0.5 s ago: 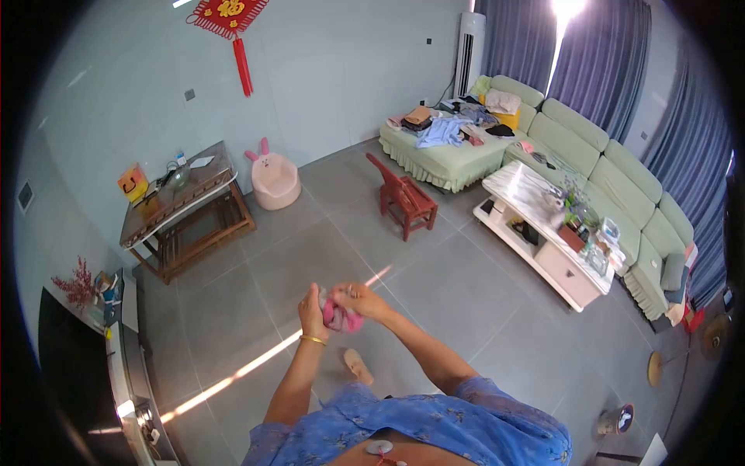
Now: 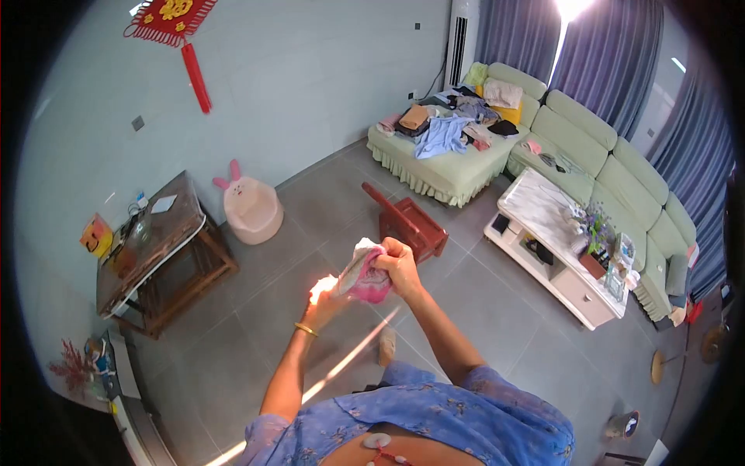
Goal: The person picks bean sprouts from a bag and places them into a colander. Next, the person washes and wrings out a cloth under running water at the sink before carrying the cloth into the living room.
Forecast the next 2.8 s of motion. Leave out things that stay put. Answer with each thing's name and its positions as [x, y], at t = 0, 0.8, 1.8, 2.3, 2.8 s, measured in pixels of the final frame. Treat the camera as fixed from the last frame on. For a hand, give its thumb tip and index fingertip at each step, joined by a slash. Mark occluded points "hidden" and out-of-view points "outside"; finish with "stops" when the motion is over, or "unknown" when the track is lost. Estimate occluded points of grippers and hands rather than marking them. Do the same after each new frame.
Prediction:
pink and white cloth: [365, 273] [314, 113] [350, 64] [375, 55] [406, 48]
left hand: [349, 295]/[341, 289] [308, 116]/[314, 115] [347, 63]/[351, 63] [374, 55]/[375, 55] [404, 44]/[406, 44]
right hand: [374, 262]/[381, 258] [304, 106]/[309, 108] [341, 60]/[343, 60] [370, 50]/[372, 53] [401, 49]/[403, 48]

